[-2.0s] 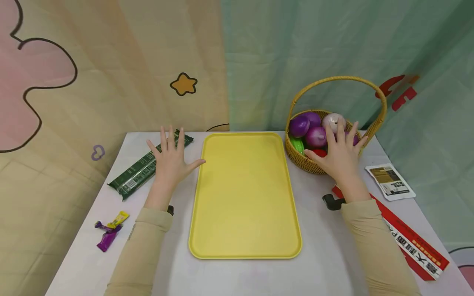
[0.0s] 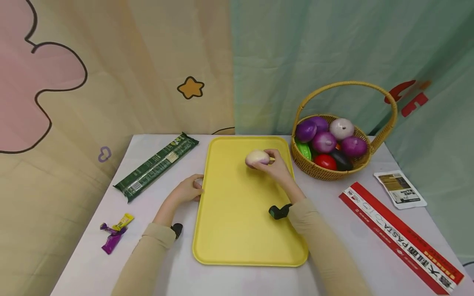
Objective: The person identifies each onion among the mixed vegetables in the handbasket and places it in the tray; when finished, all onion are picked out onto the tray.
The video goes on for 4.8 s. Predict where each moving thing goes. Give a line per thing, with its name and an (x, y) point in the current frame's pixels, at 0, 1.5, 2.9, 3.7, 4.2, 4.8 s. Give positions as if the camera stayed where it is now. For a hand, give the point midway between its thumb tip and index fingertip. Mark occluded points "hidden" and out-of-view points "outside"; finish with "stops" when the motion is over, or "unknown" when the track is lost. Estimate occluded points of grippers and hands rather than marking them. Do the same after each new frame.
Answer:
cream white onion: (257, 159) (234, 158) stops
purple onion with pale top: (324, 142) (324, 142) (321, 140) (328, 137) (266, 152) (259, 156)
right hand: (259, 156) (278, 145) (325, 140) (327, 135) (269, 149) (261, 157)

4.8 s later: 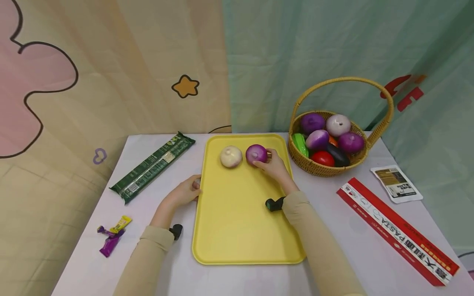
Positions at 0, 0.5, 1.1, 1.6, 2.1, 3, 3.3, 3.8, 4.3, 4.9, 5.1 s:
lilac and purple onion: (317, 140) (317, 140) (318, 138) (319, 138) (317, 135) (233, 180) stops
right hand: (259, 155) (278, 142) (318, 131) (318, 135) (318, 131) (232, 179) (233, 177) (240, 174) (301, 139) (346, 133) (344, 136)

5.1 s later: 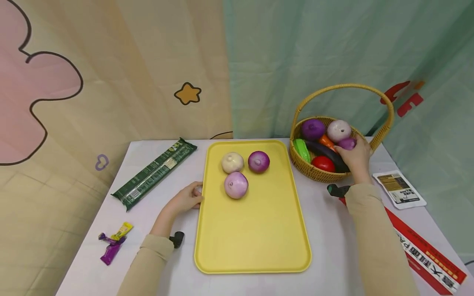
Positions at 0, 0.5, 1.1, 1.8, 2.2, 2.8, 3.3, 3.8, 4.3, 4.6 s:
magenta onion: (347, 145) (344, 144) (293, 159) (263, 180) stops
right hand: (346, 141) (343, 140) (291, 156) (261, 181) (261, 180) (285, 155) (318, 119) (315, 124) (315, 125) (312, 133)

